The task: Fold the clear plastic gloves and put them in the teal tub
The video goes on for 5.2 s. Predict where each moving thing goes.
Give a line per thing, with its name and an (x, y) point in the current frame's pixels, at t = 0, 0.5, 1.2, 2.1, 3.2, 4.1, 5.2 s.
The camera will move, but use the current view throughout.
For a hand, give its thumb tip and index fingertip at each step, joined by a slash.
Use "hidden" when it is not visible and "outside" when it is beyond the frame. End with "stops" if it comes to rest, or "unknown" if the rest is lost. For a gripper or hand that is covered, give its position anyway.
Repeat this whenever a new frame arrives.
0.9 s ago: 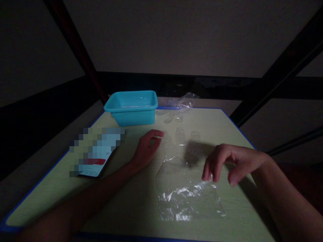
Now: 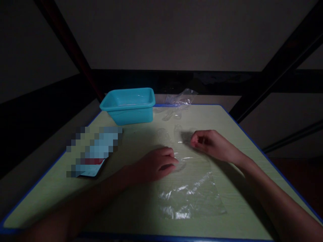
clear plastic glove: (186, 173) (187, 173) (186, 172) (181, 164) stops
left hand: (175, 167)/(178, 167) (184, 187)/(189, 163) (173, 156)/(175, 140) (163, 142)/(162, 129) (175, 122)/(176, 123) (173, 120)/(171, 122) (175, 123)/(176, 120)
right hand: (191, 144)/(193, 148) (204, 131)/(201, 133) (200, 134)/(196, 137) (175, 133)/(172, 130) stops

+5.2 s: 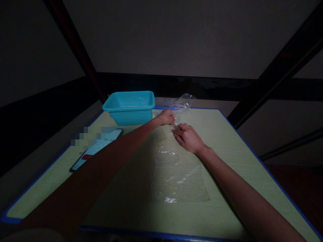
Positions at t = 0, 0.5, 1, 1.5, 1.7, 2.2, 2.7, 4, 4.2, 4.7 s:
left hand: (174, 125)/(175, 123) (172, 122)/(173, 123) (174, 130)/(175, 123) (178, 129)/(176, 122) (178, 129)/(175, 122) (178, 125)/(176, 120) (178, 123)/(176, 118) stops
right hand: (174, 134)/(172, 133) (174, 135)/(171, 133) (179, 120)/(177, 117) (174, 123)/(177, 116) (174, 124)/(178, 116) (176, 122)/(179, 115) stops

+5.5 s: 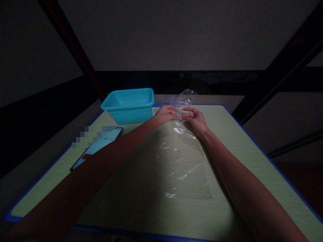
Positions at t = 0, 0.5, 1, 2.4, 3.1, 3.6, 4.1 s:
left hand: (178, 118)/(178, 113) (176, 114)/(176, 110) (174, 117)/(175, 112) (157, 153)/(165, 152) (155, 158)/(159, 161) stops
right hand: (180, 116)/(184, 110) (180, 116)/(183, 111) (183, 111)/(187, 109) (195, 146)/(192, 148) (181, 197)/(188, 204) (183, 199)/(188, 203) (183, 190)/(189, 200)

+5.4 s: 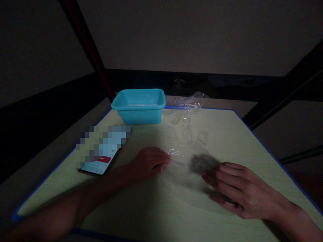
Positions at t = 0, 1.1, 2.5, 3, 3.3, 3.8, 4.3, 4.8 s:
clear plastic glove: (190, 161) (188, 158) (186, 153) (189, 148) (189, 148) (188, 148) stops
left hand: (169, 163)/(170, 163) (169, 167)/(172, 167) (168, 152)/(169, 156) (165, 146)/(168, 145) (162, 146)/(168, 138) stops
right hand: (213, 195)/(204, 183) (205, 182)/(187, 166) (208, 164)/(190, 156) (199, 156)/(190, 158) (198, 152)/(192, 159) (198, 153)/(190, 153) (196, 155)/(192, 158) (201, 151)/(198, 146)

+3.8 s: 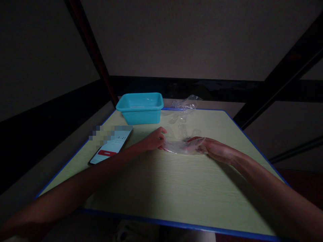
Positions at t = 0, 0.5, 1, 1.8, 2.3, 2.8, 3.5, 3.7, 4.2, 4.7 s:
left hand: (162, 142)/(167, 135) (162, 142)/(167, 135) (162, 143)/(167, 136) (169, 151)/(167, 129) (167, 149)/(168, 129) (185, 178)/(186, 151) (183, 177)/(186, 152) (184, 177)/(186, 152) (184, 178)/(187, 153) (175, 162)/(177, 143)
right hand: (192, 146)/(186, 147) (190, 148)/(187, 151) (194, 144)/(192, 140) (195, 143)/(200, 133) (196, 144)/(198, 133) (196, 143)/(198, 132) (199, 142)/(206, 131) (201, 145)/(206, 134) (203, 145)/(202, 136) (206, 148)/(201, 137)

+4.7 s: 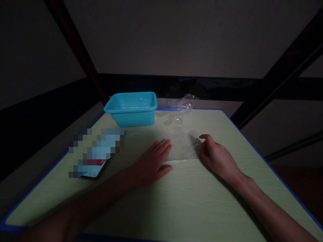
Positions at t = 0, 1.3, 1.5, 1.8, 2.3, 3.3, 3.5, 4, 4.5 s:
clear plastic glove: (181, 146) (179, 146) (179, 147) (179, 146) (179, 146) (182, 144) (183, 143) (192, 150) (184, 170)
left hand: (171, 168)/(172, 147) (168, 178)/(173, 151) (167, 180)/(175, 156) (166, 182)/(177, 161) (167, 180)/(175, 156) (170, 161)/(170, 160) (168, 156)/(170, 159) (165, 150)/(167, 152) (162, 146)/(157, 148)
right hand: (203, 151)/(198, 140) (183, 170)/(179, 146) (182, 182)/(177, 151) (187, 182)/(181, 151) (193, 161)/(189, 145) (206, 148)/(201, 150) (208, 144)/(205, 146) (223, 145)/(223, 151) (197, 147)/(203, 152)

